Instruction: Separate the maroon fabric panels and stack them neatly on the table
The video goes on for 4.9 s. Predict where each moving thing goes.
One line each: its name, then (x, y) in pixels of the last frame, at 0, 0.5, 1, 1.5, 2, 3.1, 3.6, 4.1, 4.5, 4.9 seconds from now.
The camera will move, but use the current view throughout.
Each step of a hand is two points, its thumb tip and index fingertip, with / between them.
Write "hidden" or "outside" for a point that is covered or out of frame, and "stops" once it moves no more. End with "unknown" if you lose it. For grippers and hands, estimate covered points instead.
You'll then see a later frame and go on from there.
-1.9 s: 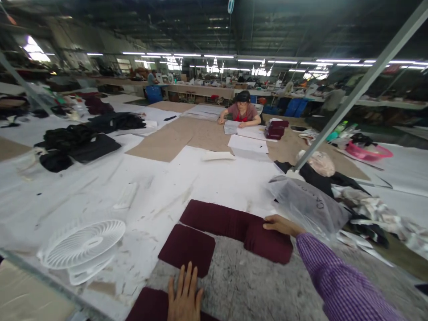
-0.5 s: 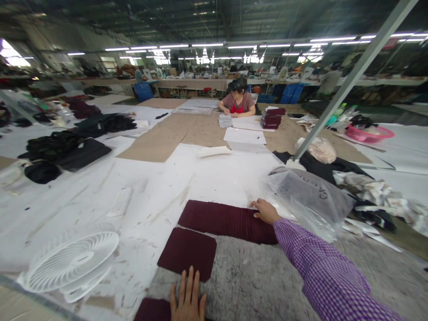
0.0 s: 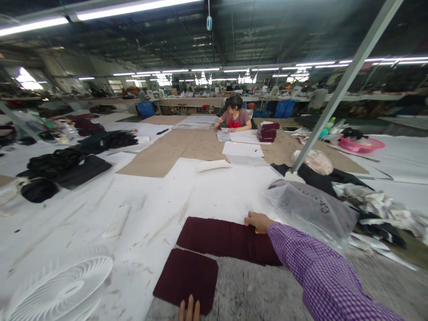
right hand: (250, 229)/(247, 224) (253, 232)/(254, 228) (260, 230)/(262, 226) (264, 230)/(265, 228) (263, 230)/(263, 227) (248, 232)/(247, 228) (251, 232)/(251, 227) (264, 233)/(264, 229) (265, 234)/(265, 231) (261, 232)/(258, 225)

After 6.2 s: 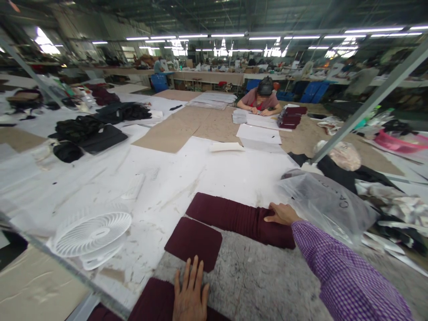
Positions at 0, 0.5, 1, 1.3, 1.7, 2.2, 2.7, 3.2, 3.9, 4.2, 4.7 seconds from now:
right hand: (268, 214)/(270, 210) (270, 217)/(271, 214) (271, 217)/(271, 214) (270, 216)/(270, 212) (267, 214)/(268, 211) (267, 214)/(268, 211) (263, 214)/(264, 213) (262, 213)/(263, 212) (261, 213)/(260, 207) (260, 214)/(258, 209) (258, 212)/(257, 209)

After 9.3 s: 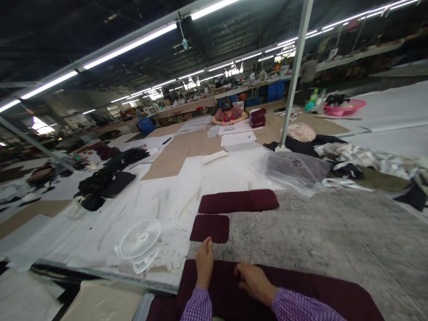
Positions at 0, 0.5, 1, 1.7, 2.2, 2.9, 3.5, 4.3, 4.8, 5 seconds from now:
left hand: (212, 241)/(210, 237) (241, 199)/(240, 195) (247, 199)/(247, 191) (246, 199)/(246, 192) (248, 199)/(246, 193) (247, 198)/(246, 189) (248, 200)/(249, 195) (248, 201)/(250, 196) (243, 196)/(243, 190) (243, 197)/(244, 190)

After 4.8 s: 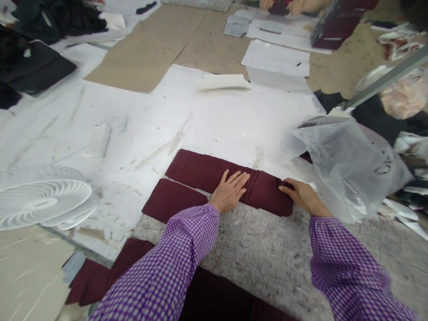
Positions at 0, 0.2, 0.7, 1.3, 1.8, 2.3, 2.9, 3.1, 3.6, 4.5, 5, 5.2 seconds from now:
left hand: (245, 189)/(249, 176) (244, 189)/(250, 177) (246, 195)/(251, 185) (248, 195)/(252, 185) (248, 197)/(252, 185) (248, 197)/(252, 185) (249, 196)/(256, 187) (249, 196)/(254, 185) (250, 196)/(255, 179) (249, 196)/(253, 182) (250, 196)/(255, 182) (250, 195)/(256, 186)
right hand: (280, 187)/(281, 187) (280, 186)/(280, 187) (279, 186)/(281, 184) (279, 183)/(281, 183) (278, 186)/(285, 176) (277, 186)/(283, 174) (277, 185)/(274, 178) (264, 186)/(261, 179) (256, 186)/(253, 180) (261, 171)/(262, 172) (260, 172)/(261, 172) (260, 171)/(261, 168)

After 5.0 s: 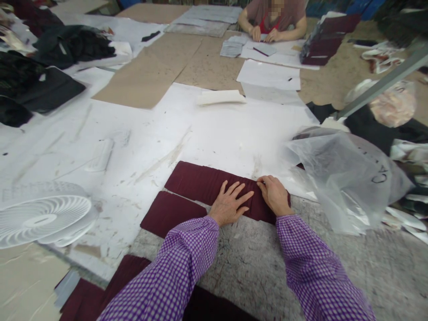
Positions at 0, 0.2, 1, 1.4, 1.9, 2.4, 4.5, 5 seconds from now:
long row of overlapping maroon fabric panels: (228, 192) (228, 191) (225, 191) (230, 193) (228, 195) (229, 196) (161, 263) (161, 263)
left hand: (248, 208)/(253, 193) (248, 207)/(254, 197) (250, 208)/(257, 198) (246, 203)/(248, 186) (235, 193)/(241, 180) (204, 173)/(219, 161) outside outside
right hand: (257, 183)/(259, 183) (258, 182)/(259, 179) (267, 198)/(272, 181) (251, 199)/(255, 183) (236, 203)/(240, 187) (235, 203)/(240, 187) unknown

